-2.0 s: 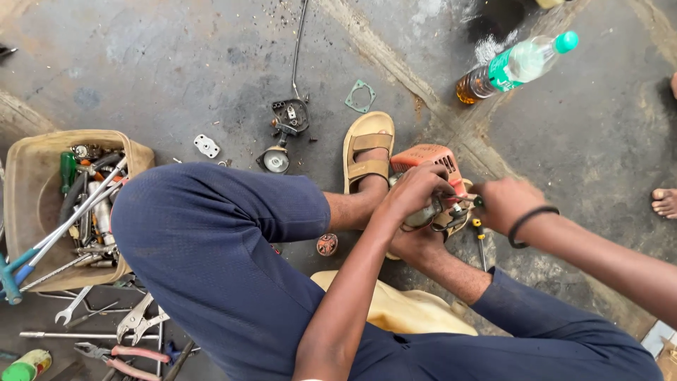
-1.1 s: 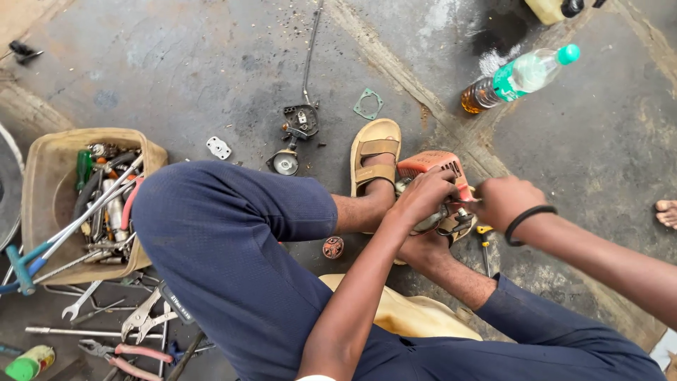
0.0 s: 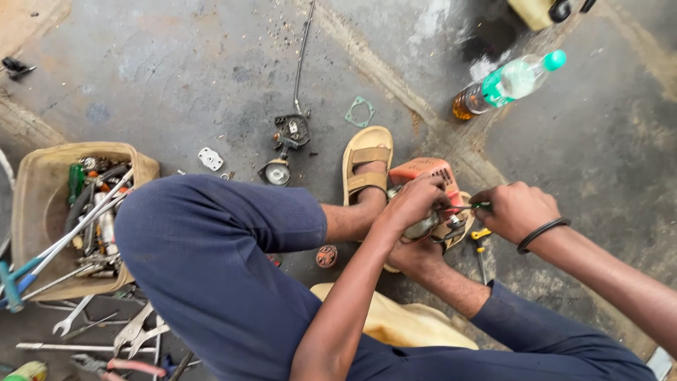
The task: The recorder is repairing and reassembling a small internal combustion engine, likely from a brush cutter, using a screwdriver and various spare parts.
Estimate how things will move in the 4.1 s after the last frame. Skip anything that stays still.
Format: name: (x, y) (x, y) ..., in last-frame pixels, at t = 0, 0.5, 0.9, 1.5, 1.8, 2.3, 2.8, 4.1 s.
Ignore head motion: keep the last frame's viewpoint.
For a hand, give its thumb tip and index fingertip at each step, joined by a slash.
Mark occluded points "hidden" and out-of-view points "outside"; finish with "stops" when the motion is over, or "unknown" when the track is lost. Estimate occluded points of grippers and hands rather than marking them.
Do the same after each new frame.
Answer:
green-handled screwdriver: (478, 205) (472, 209) (466, 198) (474, 209) (473, 210) (475, 201) (472, 205) (494, 252)
right hand: (479, 213)/(475, 202) (479, 216)/(474, 206) (468, 218)/(465, 201) (478, 221)/(482, 207) (478, 220)/(485, 208) (481, 222)/(474, 209) (480, 220)/(475, 200) (498, 260)/(503, 252)

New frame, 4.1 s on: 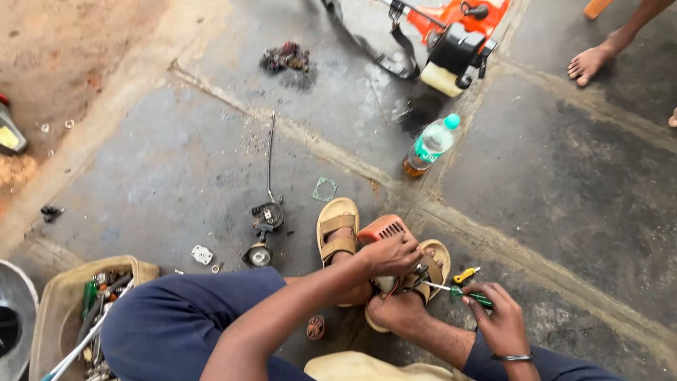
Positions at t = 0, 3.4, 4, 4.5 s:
green-handled screwdriver: (459, 291) hidden (448, 300) (450, 290)
small metal engine block: (394, 278) (381, 266) (380, 268) (385, 262)
left hand: (406, 264)/(423, 250) (405, 254)/(396, 251) (398, 254)/(390, 252) (359, 225)/(359, 223)

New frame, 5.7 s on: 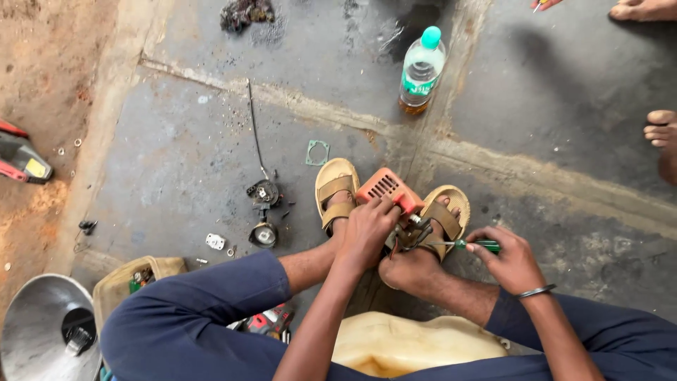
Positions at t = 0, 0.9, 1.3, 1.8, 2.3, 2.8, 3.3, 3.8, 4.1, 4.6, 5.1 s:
green-handled screwdriver: (468, 244) (478, 232) (504, 223) (499, 232) (478, 221) (478, 221) (478, 222) (483, 221) (482, 216) (478, 220) (479, 224)
orange vented engine cover: (389, 190) (393, 187) (401, 192) (405, 196) (407, 213) (398, 202) (398, 207) (384, 230) outside (239, 177) (298, 162)
small metal engine block: (399, 228) (391, 223) (391, 223) (402, 229) (402, 241) (408, 239) (404, 209) (396, 154) stops
left hand: (390, 225)/(397, 211) (305, 186)/(303, 179) (400, 169)/(383, 154) (410, 172)/(379, 164) (418, 198)/(385, 169) (416, 191)/(376, 172) (436, 224)/(388, 186) (407, 264)/(367, 211) (206, 182)/(139, 148) (273, 194)/(240, 169) (376, 141)/(353, 127)
right hand: (469, 245)/(471, 237) (486, 233)/(486, 227) (514, 223)/(515, 222) (504, 228)/(501, 229) (481, 225)/(485, 222) (480, 225)/(483, 223) (480, 227)/(484, 222) (482, 225)/(486, 219) (482, 225)/(487, 219) (480, 224)/(485, 220) (478, 229)/(483, 222)

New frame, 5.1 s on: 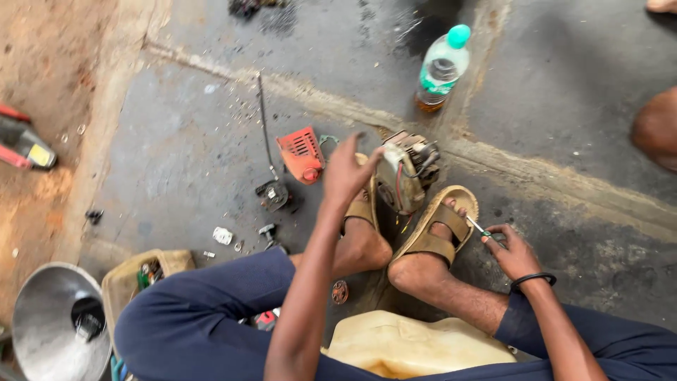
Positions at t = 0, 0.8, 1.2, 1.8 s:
small metal engine block: (407, 171) (434, 183) (414, 210) (382, 234)
left hand: (382, 150)/(359, 133) (430, 187)/(423, 170) (395, 195)/(369, 168) (395, 189)/(362, 178)

